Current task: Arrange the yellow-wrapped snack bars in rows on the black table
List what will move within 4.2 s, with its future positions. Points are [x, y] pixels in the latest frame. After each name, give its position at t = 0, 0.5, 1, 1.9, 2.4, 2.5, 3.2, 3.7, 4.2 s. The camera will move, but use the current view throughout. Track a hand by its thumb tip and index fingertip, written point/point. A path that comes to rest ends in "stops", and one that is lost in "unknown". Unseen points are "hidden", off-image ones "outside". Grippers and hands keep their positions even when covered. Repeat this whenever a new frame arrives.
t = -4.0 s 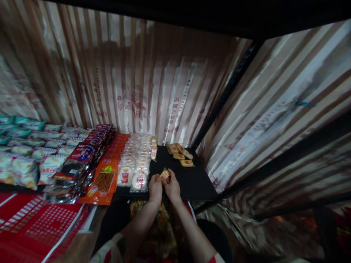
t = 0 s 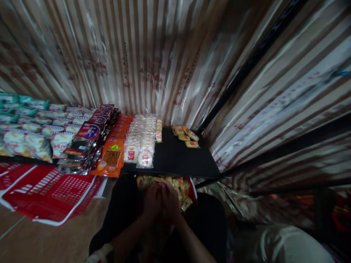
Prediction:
yellow-wrapped snack bar: hidden hidden hidden [163, 170] [163, 147] [162, 144] [160, 141] stops
left hand: [159, 190]/[164, 188] [152, 195]/[154, 190] [157, 193]/[160, 188] [157, 169]/[157, 160] [165, 160]/[164, 153] [165, 157]/[164, 151] [163, 150]/[160, 144] [161, 147]/[160, 142] [161, 146]/[162, 141]
right hand: [163, 186]/[160, 182] [155, 190]/[152, 184] [161, 190]/[156, 192] [165, 175]/[164, 168] [164, 150]/[164, 147] [163, 148]/[163, 145] [161, 143]/[164, 138] [161, 142]/[161, 139] [160, 141]/[161, 140]

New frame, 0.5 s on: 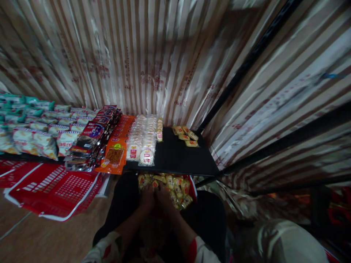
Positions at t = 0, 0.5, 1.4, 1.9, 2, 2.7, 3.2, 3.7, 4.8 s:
yellow-wrapped snack bar: hidden hidden [164, 167] [164, 145] [163, 143] [161, 139] [161, 139] [161, 138] [161, 135]
left hand: [153, 192]/[155, 187] [158, 190]/[161, 185] [159, 165]/[159, 157] [166, 158]/[165, 151] [166, 155]/[164, 149] [164, 148]/[160, 143] [162, 146]/[161, 141] [162, 145]/[162, 140] [163, 142]/[162, 138]
right hand: [156, 187]/[153, 182] [162, 186]/[157, 188] [166, 172]/[165, 165] [165, 148]/[165, 146] [164, 146]/[164, 144] [162, 142]/[165, 137] [161, 141]/[162, 138] [161, 140]/[162, 139] [168, 128]/[164, 128]

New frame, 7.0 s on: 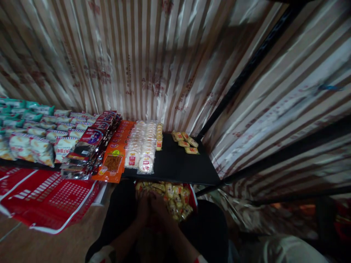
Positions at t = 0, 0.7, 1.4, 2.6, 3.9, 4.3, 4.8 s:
yellow-wrapped snack bar: hidden [158, 191] [164, 179] [161, 147] [160, 145] [159, 146] [159, 148]
left hand: [148, 197]/[152, 193] [154, 189]/[157, 187] [163, 174]/[162, 173] [166, 157]/[163, 151] [164, 154]/[162, 148] unknown
right hand: [151, 194]/[147, 193] [162, 190]/[160, 182] [167, 182]/[164, 178] [163, 152]/[162, 150] [162, 150]/[161, 144] [164, 153]/[164, 146] [168, 172]/[165, 167]

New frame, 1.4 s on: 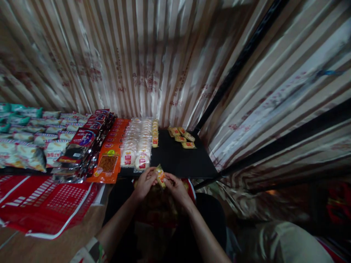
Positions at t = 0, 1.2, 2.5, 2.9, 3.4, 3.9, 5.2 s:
yellow-wrapped snack bar: [161, 177] [157, 144] [156, 141] [155, 143] stops
left hand: [159, 171]/[158, 170] [162, 154]/[159, 148] [160, 150]/[158, 145] unknown
right hand: [163, 180]/[161, 175] [159, 149]/[158, 146] [158, 147]/[157, 141] [160, 150]/[160, 143] [165, 168]/[162, 164] [165, 220]/[159, 219] [166, 178]/[166, 175]

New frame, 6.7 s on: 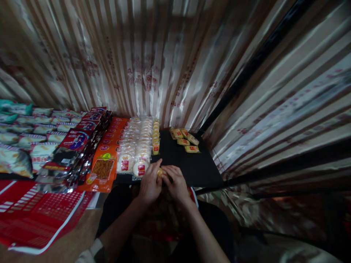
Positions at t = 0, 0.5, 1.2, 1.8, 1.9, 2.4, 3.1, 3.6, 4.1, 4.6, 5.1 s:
yellow-wrapped snack bar: [161, 172] [160, 155] [156, 151] [155, 154] [155, 154] [155, 154] [155, 154] [155, 154] [155, 154] [155, 154] hidden
yellow-wrapped snack bar: hidden hidden hidden hidden hidden hidden [159, 214] [158, 197] [159, 193] [164, 175] [159, 160]
left hand: [157, 177]/[161, 160] [161, 172]/[160, 162] [161, 164]/[158, 155] [159, 173]/[162, 167] [159, 180]/[164, 175] [146, 231]/[151, 225] [152, 216]/[154, 208] [152, 196]/[151, 190] [152, 191]/[152, 184] [159, 189]/[159, 179] [162, 176]/[163, 168]
right hand: [163, 175]/[161, 167] [162, 158]/[162, 155] [159, 155]/[159, 149] [162, 166]/[163, 160] [164, 172]/[164, 165] [160, 224]/[154, 216] [164, 215]/[160, 212] [165, 191]/[163, 187] [163, 201]/[162, 196] [165, 179]/[164, 174] [160, 164]/[160, 161]

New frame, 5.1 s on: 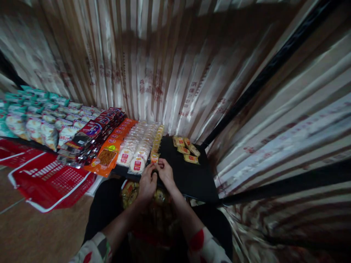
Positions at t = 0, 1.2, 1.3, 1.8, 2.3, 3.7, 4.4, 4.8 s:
left hand: [154, 173]/[157, 167] [155, 168]/[157, 163] [155, 168]/[157, 163] [155, 168]/[159, 163] [145, 169]/[153, 163] [134, 173]/[142, 168] [134, 173]/[142, 171] [129, 163]/[136, 162]

